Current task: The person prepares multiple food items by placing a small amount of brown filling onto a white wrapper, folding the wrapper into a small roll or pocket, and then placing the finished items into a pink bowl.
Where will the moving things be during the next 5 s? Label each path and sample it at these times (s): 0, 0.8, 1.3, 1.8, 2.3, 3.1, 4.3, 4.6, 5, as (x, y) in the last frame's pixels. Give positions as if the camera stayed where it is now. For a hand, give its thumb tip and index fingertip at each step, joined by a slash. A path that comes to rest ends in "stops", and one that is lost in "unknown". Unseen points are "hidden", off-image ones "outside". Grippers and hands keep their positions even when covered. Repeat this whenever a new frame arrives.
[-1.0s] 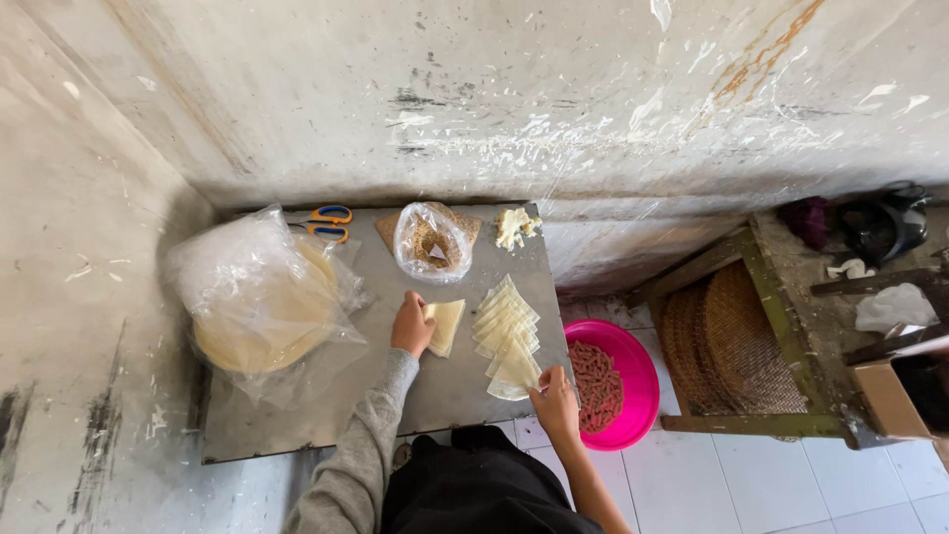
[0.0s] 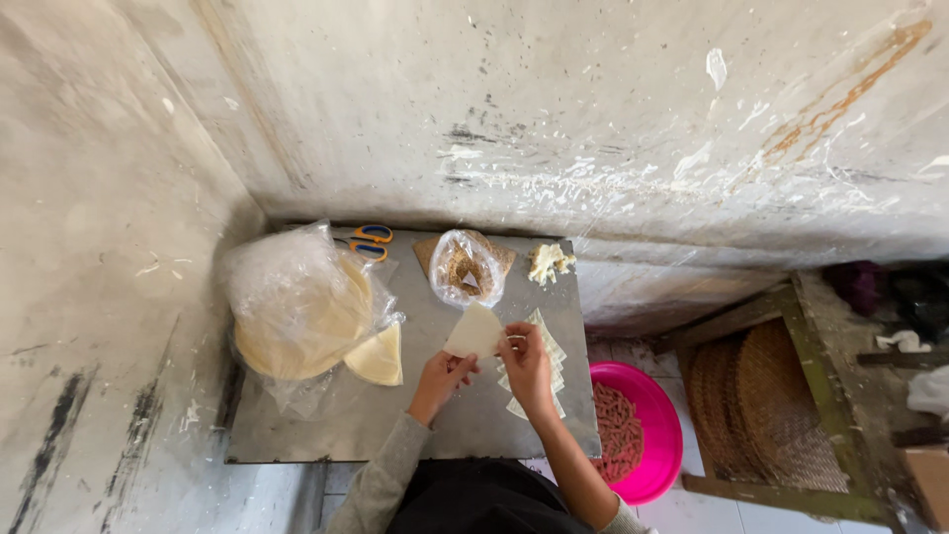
left hand: (465, 359)/(470, 362) (448, 344)/(434, 337) (445, 346)/(428, 333) (447, 345)/(433, 333) (444, 346)/(429, 332) (446, 352)/(435, 350) (451, 353)/(449, 346) (462, 355)/(445, 337) (468, 362)/(453, 339)
right hand: (502, 346)/(509, 334) (614, 13)/outside outside outside (625, 19)/outside (616, 34)/outside (584, 73)/(638, 34) (576, 79)/(630, 37) (487, 285)/(496, 279)

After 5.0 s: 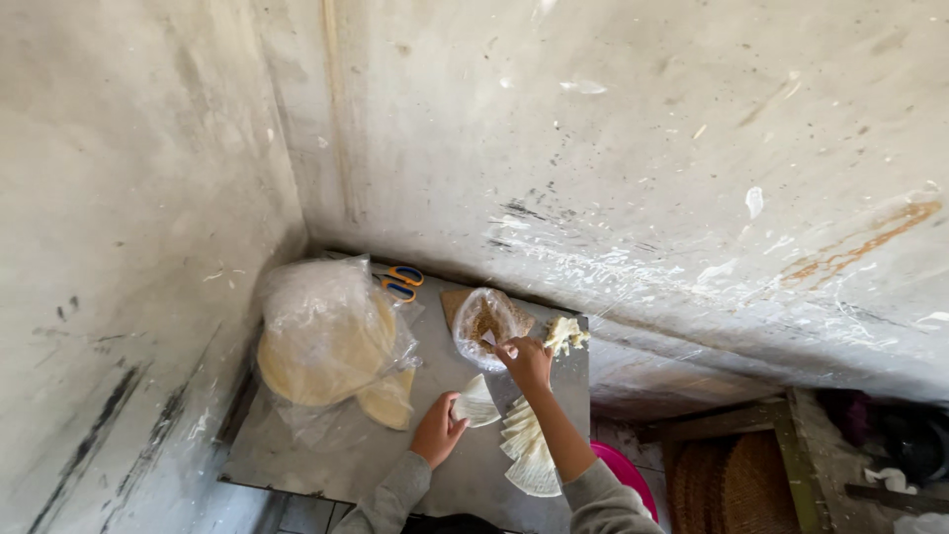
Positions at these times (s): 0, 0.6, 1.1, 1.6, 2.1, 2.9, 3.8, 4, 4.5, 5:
small scoop: (489, 340) (498, 349) (483, 344) (495, 344) (498, 346) (474, 405) (485, 345) (487, 333) (482, 322) (482, 322)
right hand: (498, 351)/(506, 347) (509, 353)/(513, 355) (492, 344)/(496, 342) (506, 344)/(505, 345) (508, 347)/(510, 346) (494, 412)/(488, 407) (508, 362)/(508, 365) (498, 334)/(500, 331) (492, 418)/(504, 407) (475, 410)/(483, 396)

